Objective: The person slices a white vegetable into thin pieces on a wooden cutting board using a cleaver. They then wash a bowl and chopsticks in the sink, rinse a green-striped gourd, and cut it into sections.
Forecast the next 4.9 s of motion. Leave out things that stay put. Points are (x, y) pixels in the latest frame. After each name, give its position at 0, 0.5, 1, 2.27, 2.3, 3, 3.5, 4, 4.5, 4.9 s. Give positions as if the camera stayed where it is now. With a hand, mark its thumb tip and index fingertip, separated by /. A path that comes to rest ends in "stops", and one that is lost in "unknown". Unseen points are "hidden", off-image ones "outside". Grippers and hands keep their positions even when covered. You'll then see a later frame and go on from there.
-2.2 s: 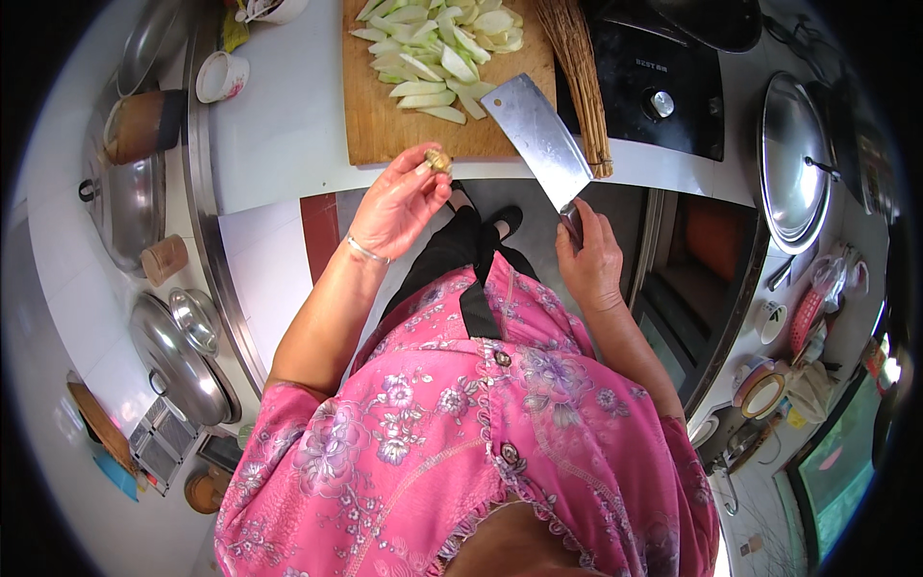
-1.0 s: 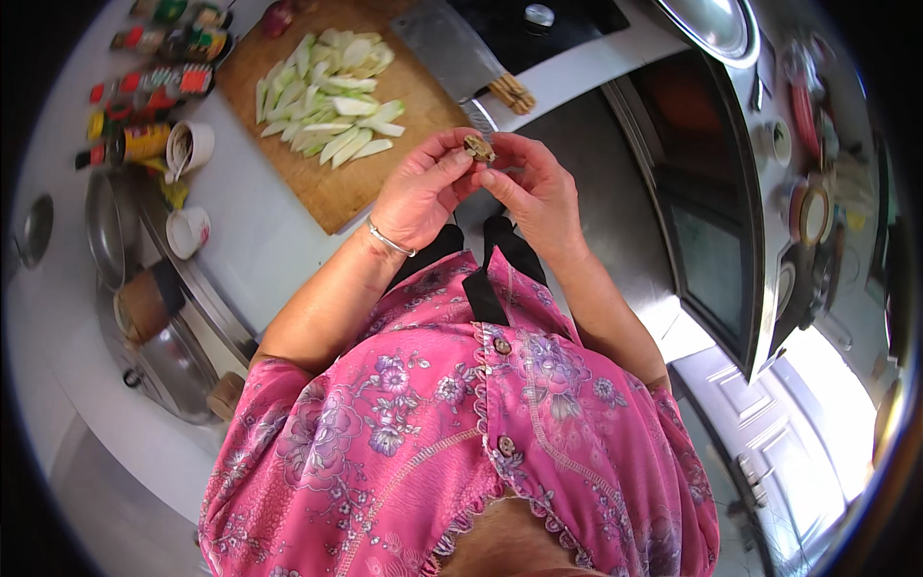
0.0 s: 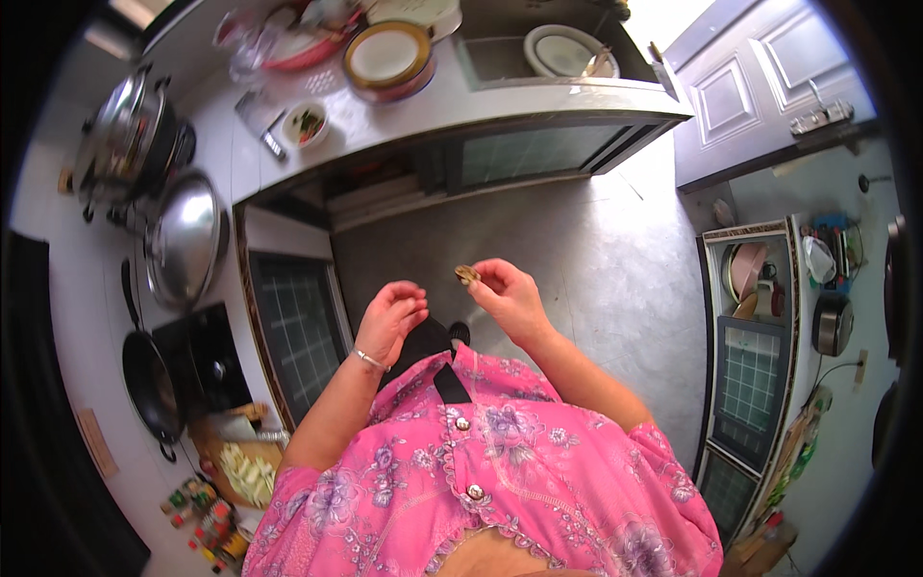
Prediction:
small piece of ginger: (466, 274) (618, 212) (701, 211) (713, 135) (714, 122) hidden hidden hidden hidden hidden
pair of wooden chopsticks: (594, 63) (594, 63) (594, 63) (594, 63) (594, 63) (594, 63) (594, 63) (571, 84) (559, 76) (574, 88)
left hand: (411, 300)/(412, 289) (362, 318)/(364, 314) (461, 200)/(454, 204) (595, 226)/(583, 234) (602, 225)/(590, 233) (658, 223)/(648, 227) (618, 84)/(607, 81) (588, 77)/(578, 77) (575, 84)/(577, 85) (586, 79)/(588, 82)
right hand: (472, 285)/(471, 275) (619, 218)/(619, 213) (702, 214)/(700, 213) (714, 127)/(713, 131) (713, 119)/(712, 123) (662, 77)/(658, 72) (645, 60)/(637, 51) (580, 79)/(576, 80) (554, 84)/(557, 90) (543, 73)/(542, 75)

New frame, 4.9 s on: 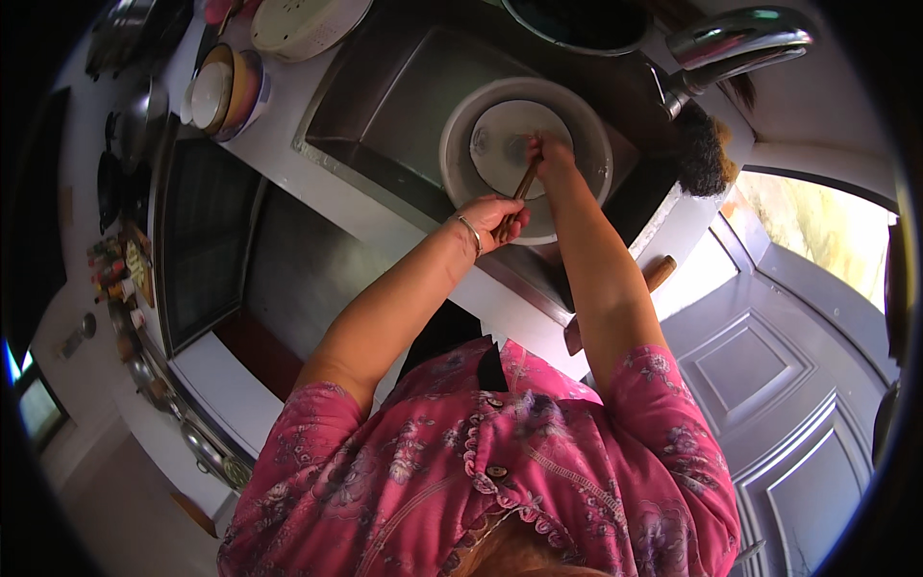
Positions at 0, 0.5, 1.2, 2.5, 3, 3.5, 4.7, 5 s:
pair of wooden chopsticks: (521, 190) (507, 191) (460, 171) (414, 98) stops
blue and white ceramic bowl: (516, 144) (516, 144) (516, 144) (537, 158) (524, 140) (528, 149) (533, 147) (533, 154)
left hand: (521, 200)/(521, 206) (492, 187)/(491, 199) (447, 173)/(446, 181) (389, 142)/(385, 138) stops
right hand: (537, 133)/(528, 135) (555, 141)/(551, 141) (534, 167)/(545, 159) (557, 199)/(551, 179) (517, 200)/(510, 180) (547, 189)/(541, 168) (519, 200)/(514, 169) (538, 209)/(534, 197)

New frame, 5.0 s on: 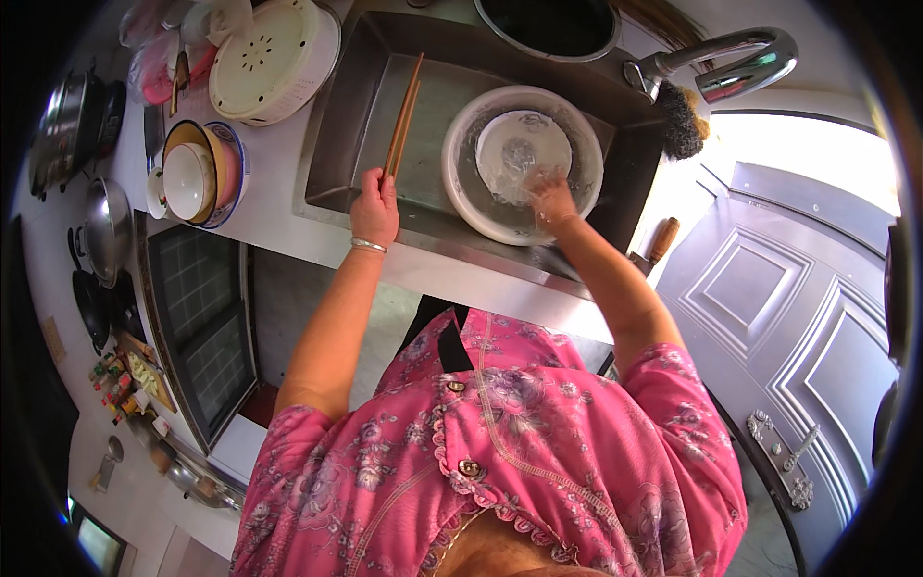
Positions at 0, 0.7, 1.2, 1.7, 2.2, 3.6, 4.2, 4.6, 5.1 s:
pair of wooden chopsticks: (402, 124) (398, 125) (399, 124) (405, 124) (405, 123) (407, 122) (396, 151) (359, 174) (306, 203)
blue and white ceramic bowl: (524, 154) (512, 152) (513, 150) (506, 157) (511, 154) (517, 155) (488, 181) (441, 192) (403, 194)
left hand: (391, 178)/(382, 173) (390, 178)/(381, 173) (390, 179)/(381, 173) (391, 179)/(383, 171) (392, 178)/(383, 171) (396, 176)/(386, 170) (410, 159)/(427, 165) (383, 171)/(404, 167) (340, 198)/(357, 183)
right hand: (534, 203)/(526, 192) (536, 175)/(527, 163) (523, 196)/(514, 179) (506, 210)/(498, 195) (534, 192)/(523, 182) (507, 202)/(504, 192) (555, 161)/(523, 163) (509, 174)/(509, 150) (455, 181)/(454, 179)

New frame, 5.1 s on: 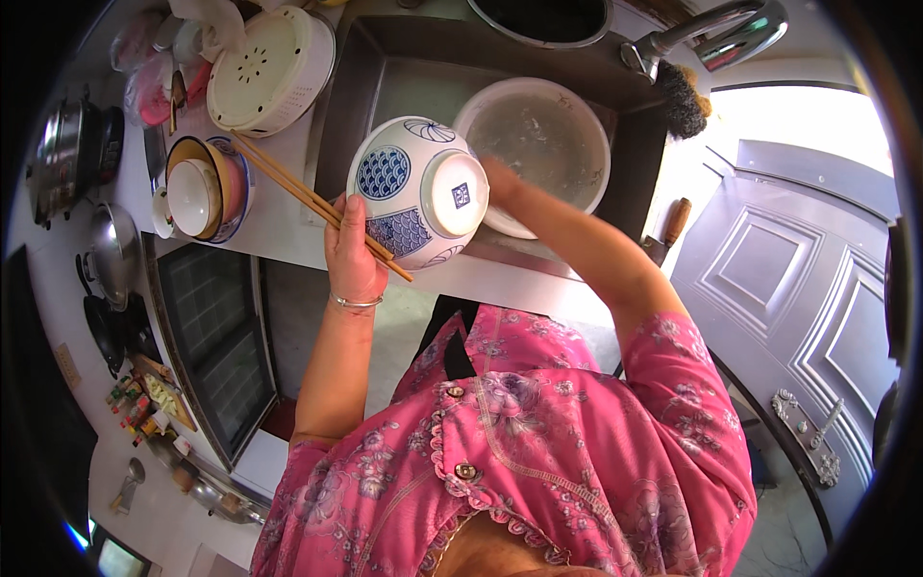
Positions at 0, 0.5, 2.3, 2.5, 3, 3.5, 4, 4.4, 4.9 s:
pair of wooden chopsticks: (317, 205) (303, 210) (267, 231) (276, 218) (488, 119) (589, 144) (535, 144) (542, 153) (515, 200)
blue and white ceramic bowl: (417, 192) (403, 196) (369, 194) (387, 189) (532, 177) (540, 148) (560, 157) stops
white plastic basin: (531, 156) (537, 157) (532, 177) (543, 170) (527, 143) stops
chrome faucet with lever: (685, 33) (685, 33) (685, 33) (685, 33) (685, 33) (685, 33) (695, 56) (694, 48) (694, 48)
left hand: (352, 198)/(368, 183) (340, 203)/(355, 189) (293, 208)/(310, 190) (307, 199)/(326, 181) (511, 192)/(504, 190) (559, 172)/(555, 155) (518, 169)/(529, 185) (532, 178)/(541, 188) (514, 209)/(525, 223)
right hand: (467, 179)/(465, 177) (537, 230)/(540, 214) (586, 177)/(588, 169) (580, 198)/(588, 183) (552, 207)/(549, 187) (555, 168)/(547, 160) (621, 84)/(647, 56) (581, 114)/(586, 103) (545, 110)/(540, 117)

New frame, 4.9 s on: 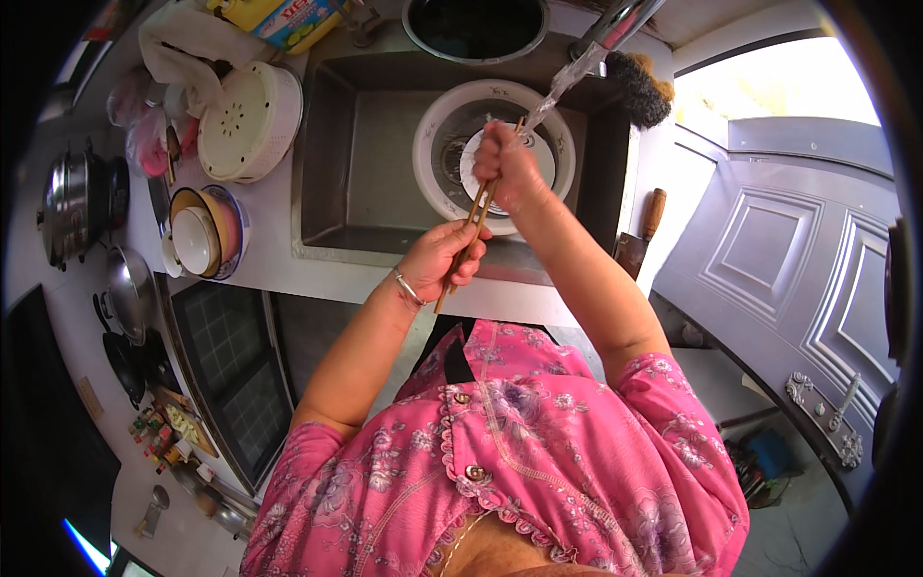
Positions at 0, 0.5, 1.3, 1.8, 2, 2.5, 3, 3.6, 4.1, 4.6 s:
pair of wooden chopsticks: (476, 216) (457, 242) (366, 248) (367, 241) (372, 246) (392, 236) (345, 248) (293, 260) (286, 260) (281, 263)
blue and white ceramic bowl: (505, 167) (505, 167) (489, 169) (505, 155) (489, 171) (487, 188) (419, 187) (291, 265) stops
left hand: (473, 224)/(486, 237) (472, 205)/(479, 217) (365, 218)/(375, 224) (365, 213)/(379, 217) (372, 216)/(384, 220) (395, 213)/(403, 217) (331, 249)/(350, 244) (287, 262)/(285, 233) (314, 252)/(297, 225) (515, 134)/(548, 144)
right hand: (495, 125)/(491, 132) (494, 133)/(483, 147) (527, 181)/(531, 190) (543, 169)/(544, 172) (541, 173)/(543, 150) (564, 176)/(538, 151) (491, 164)/(487, 139) (330, 248)/(338, 240) (505, 166)/(498, 164) (517, 119)/(520, 123)

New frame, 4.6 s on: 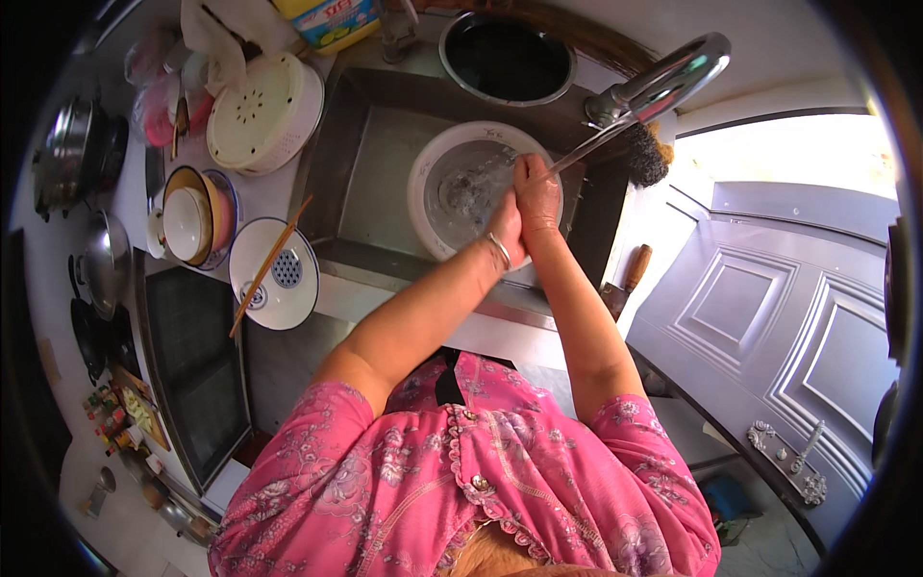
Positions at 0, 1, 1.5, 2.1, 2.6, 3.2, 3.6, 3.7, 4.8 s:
white plastic basin: (483, 193) (492, 209) (489, 203) (483, 241) (444, 235) (462, 176) (493, 227) (500, 216) (470, 195)
left hand: (516, 174)/(546, 188) (422, 234)/(416, 225) (414, 221)/(413, 215) (421, 177)/(449, 175) (417, 214)/(427, 208) (423, 171)/(435, 174) (440, 223)/(456, 218) (438, 237)/(451, 233) (341, 431)/(338, 429)
right hand: (520, 160)/(522, 164) (559, 189)/(566, 185) (558, 195)/(565, 195) (518, 251)/(513, 258) (576, 105)/(564, 114) (522, 238)/(539, 227) (528, 273)/(549, 260) (527, 276)/(547, 264) (526, 270)/(521, 257)

